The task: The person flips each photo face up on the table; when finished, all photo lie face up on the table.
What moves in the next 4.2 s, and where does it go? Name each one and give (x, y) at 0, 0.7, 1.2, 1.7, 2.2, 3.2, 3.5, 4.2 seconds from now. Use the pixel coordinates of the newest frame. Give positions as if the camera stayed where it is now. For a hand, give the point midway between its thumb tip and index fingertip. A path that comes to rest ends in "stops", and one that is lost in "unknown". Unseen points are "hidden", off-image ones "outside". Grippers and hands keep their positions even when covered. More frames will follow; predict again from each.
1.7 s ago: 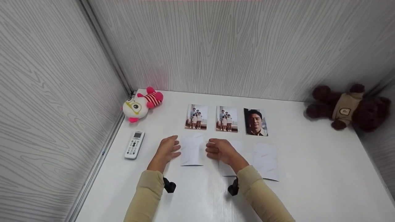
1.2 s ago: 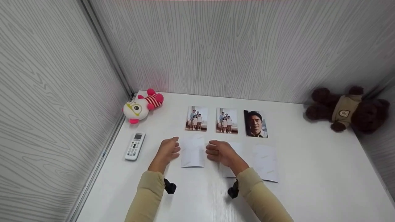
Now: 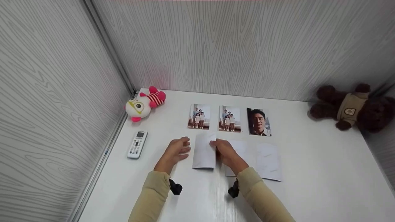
photo of man in dark sweater: (205, 152) (208, 142) (211, 133) (207, 133) (208, 139) (205, 140) (204, 139) (199, 146)
left hand: (186, 137) (191, 132) (197, 132) (195, 132) (196, 134) (188, 132) (192, 134) (187, 138)
right hand: (207, 138) (213, 130) (217, 128) (217, 128) (215, 130) (213, 132) (212, 136) (207, 142)

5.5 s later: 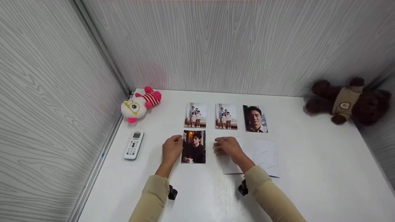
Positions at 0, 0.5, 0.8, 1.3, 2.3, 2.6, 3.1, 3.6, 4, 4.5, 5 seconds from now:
photo of dog in autumn leaves: (235, 156) (235, 156) (235, 156) (235, 156) (235, 150) (236, 145) (237, 141) (237, 140) (234, 137) (233, 142) (235, 147)
left hand: (180, 134) (206, 133) (213, 139) (214, 140) (218, 139) (220, 138) (224, 139) (222, 135) (221, 133) (217, 134) (221, 137)
right hand: (214, 137) (246, 134) (248, 140) (247, 139) (243, 139) (243, 135) (246, 132) (244, 133) (242, 135) (241, 139) (239, 139)

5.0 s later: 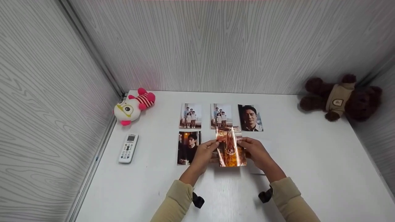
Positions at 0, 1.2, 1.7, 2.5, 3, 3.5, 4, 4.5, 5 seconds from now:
photo of dog in autumn leaves: (231, 147) (229, 149) (231, 141) (226, 146) (226, 150) (223, 152) stops
left hand: (216, 138) (214, 142) (216, 141) (213, 140) (211, 141) (209, 141) (208, 138) (208, 137) (229, 135)
right hand: (235, 138) (238, 136) (240, 137) (230, 143) (232, 146) (233, 148) (233, 146) (233, 145) (253, 137)

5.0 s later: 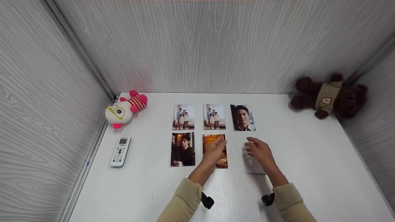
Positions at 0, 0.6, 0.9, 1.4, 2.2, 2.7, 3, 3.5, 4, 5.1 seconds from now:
close-up portrait photo of man: (256, 156) (256, 156) (253, 157) (255, 155) (253, 151) (255, 146) (254, 145) (251, 139) (248, 139) (249, 151)
left hand: (222, 135) (237, 140) (240, 142) (241, 142) (242, 142) (238, 145) (241, 142) (239, 136) (236, 136) (237, 145)
right hand: (246, 137) (264, 136) (263, 139) (263, 140) (261, 139) (261, 136) (260, 135) (260, 136) (255, 140) (260, 135)

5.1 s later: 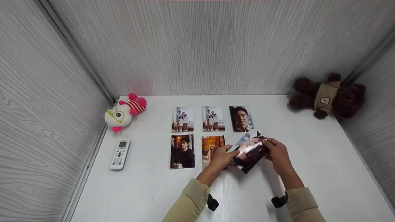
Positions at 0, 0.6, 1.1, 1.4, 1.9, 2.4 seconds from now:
close-up portrait photo of man: (248, 152) (248, 138) (246, 150) (248, 146) (251, 150) (248, 154)
left hand: (236, 146) (227, 140) (229, 137) (232, 140) (235, 148) (236, 150)
right hand: (259, 136) (260, 140) (256, 144) (258, 144) (260, 149) (257, 151)

